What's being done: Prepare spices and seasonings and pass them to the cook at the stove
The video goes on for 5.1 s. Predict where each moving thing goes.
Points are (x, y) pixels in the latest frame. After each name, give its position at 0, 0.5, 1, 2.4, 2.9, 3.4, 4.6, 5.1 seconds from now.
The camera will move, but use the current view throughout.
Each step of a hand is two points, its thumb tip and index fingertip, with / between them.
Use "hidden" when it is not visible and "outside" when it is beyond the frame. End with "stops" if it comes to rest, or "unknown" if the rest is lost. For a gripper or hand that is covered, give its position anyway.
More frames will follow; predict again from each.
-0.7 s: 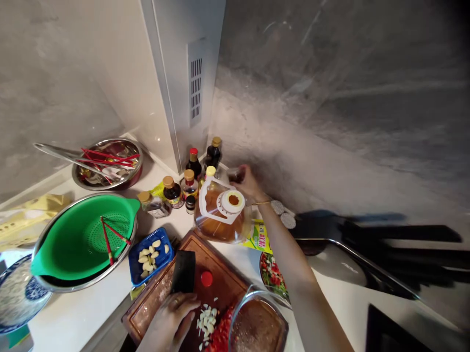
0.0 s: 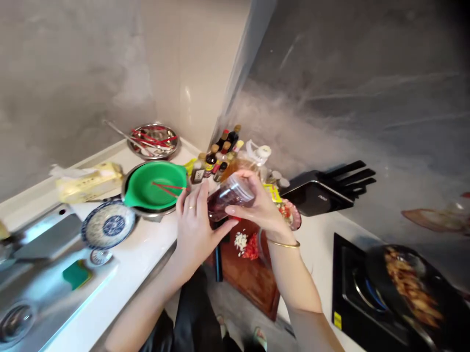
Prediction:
clear jar of dried chilies: (228, 198) (34, 339) outside outside hidden hidden outside (142, 340)
white round jar lid: (242, 189) (25, 331) outside outside hidden hidden outside (149, 343)
left hand: (233, 217)/(210, 181) outside/(74, 310) outside/(51, 344) outside unknown
right hand: (227, 208)/(234, 177) outside/(42, 308) outside/(6, 336) outside unknown

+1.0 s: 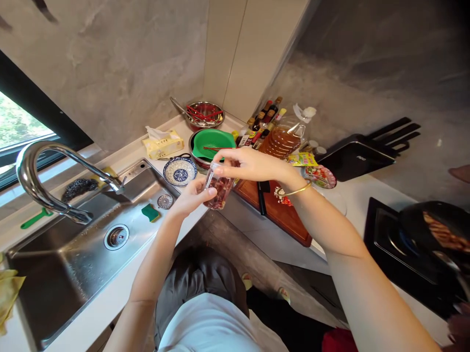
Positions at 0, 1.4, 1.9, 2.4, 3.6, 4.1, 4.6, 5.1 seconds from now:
clear jar of dried chilies: (219, 190) (199, 206) (206, 232) (225, 293) (220, 236) (251, 209) (337, 157) hidden
white round jar lid: (218, 170) (227, 195) hidden hidden (233, 228) (262, 203) (338, 152) hidden
left hand: (218, 190)/(221, 188) (203, 220)/(200, 192) unknown
right hand: (214, 171)/(216, 170) (229, 214)/(227, 183) unknown

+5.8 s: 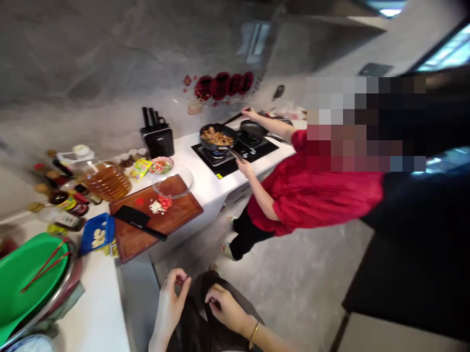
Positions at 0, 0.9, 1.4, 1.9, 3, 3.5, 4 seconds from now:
dark refrigerator door: hidden (412, 81) (412, 81) (412, 81) (412, 81) (420, 83) (429, 85)
left hand: (188, 277)/(186, 281) (391, 249)/(380, 252) (443, 185)/(438, 182) (377, 149)/(368, 151) (407, 126)/(400, 129) (416, 116)/(412, 118) (443, 111)/(451, 107)
right hand: (214, 304)/(207, 308) (389, 255)/(381, 236) unknown

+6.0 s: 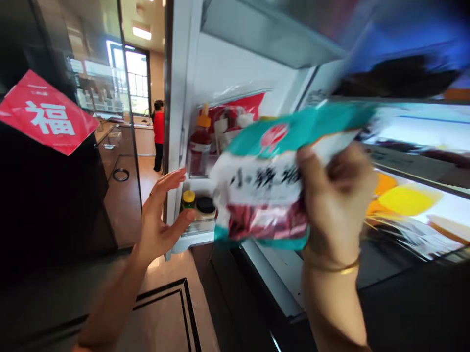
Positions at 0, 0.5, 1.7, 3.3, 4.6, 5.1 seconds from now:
teal and white bag of dried chilies: (270, 181) (133, 260) (144, 182) (180, 169) (183, 136) (176, 144)
left hand: (194, 207)/(186, 171) (102, 232)/(109, 234) (139, 174)/(139, 178) (175, 159)/(177, 161) (181, 136)/(183, 136) (172, 129)/(173, 128)
right hand: (302, 147)/(299, 147) (143, 232)/(147, 237) (134, 198)/(152, 185) (200, 200)/(201, 201) unknown

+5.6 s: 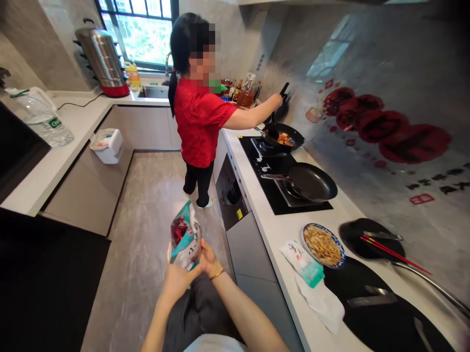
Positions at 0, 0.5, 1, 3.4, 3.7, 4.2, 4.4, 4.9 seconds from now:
teal and white bag of dried chilies: (186, 237) (160, 194) (139, 141) (206, 101) (209, 105) (211, 103) (208, 101) (209, 87)
pinch of dried red chilies: hidden hidden hidden hidden (212, 96) (212, 90) (211, 86) hidden
right hand: (197, 236)/(184, 243) (175, 195)/(163, 204) (148, 139)/(151, 142) (206, 95)/(205, 95) (210, 95)/(210, 96) (212, 88)/(212, 92) (209, 86)/(212, 86) (205, 85)/(215, 85)

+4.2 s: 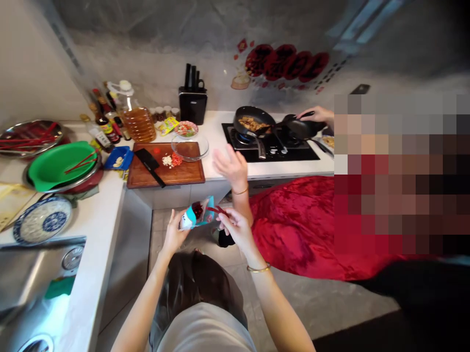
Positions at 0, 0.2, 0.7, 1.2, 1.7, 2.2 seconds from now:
teal and white bag of dried chilies: (197, 214) (184, 221) (124, 216) (86, 185) (67, 196) (80, 204)
pinch of dried red chilies: (219, 211) (192, 214) hidden hidden hidden hidden
left hand: (189, 224)/(189, 212) (179, 230)/(179, 216) (129, 229)/(121, 218) (94, 193)/(90, 192) (90, 200)/(83, 197) (92, 212)/(85, 212)
right hand: (218, 214)/(217, 214) (192, 219)/(185, 210) (130, 230)/(129, 196) (99, 196)/(91, 181) (85, 195)/(77, 186) (99, 205)/(96, 193)

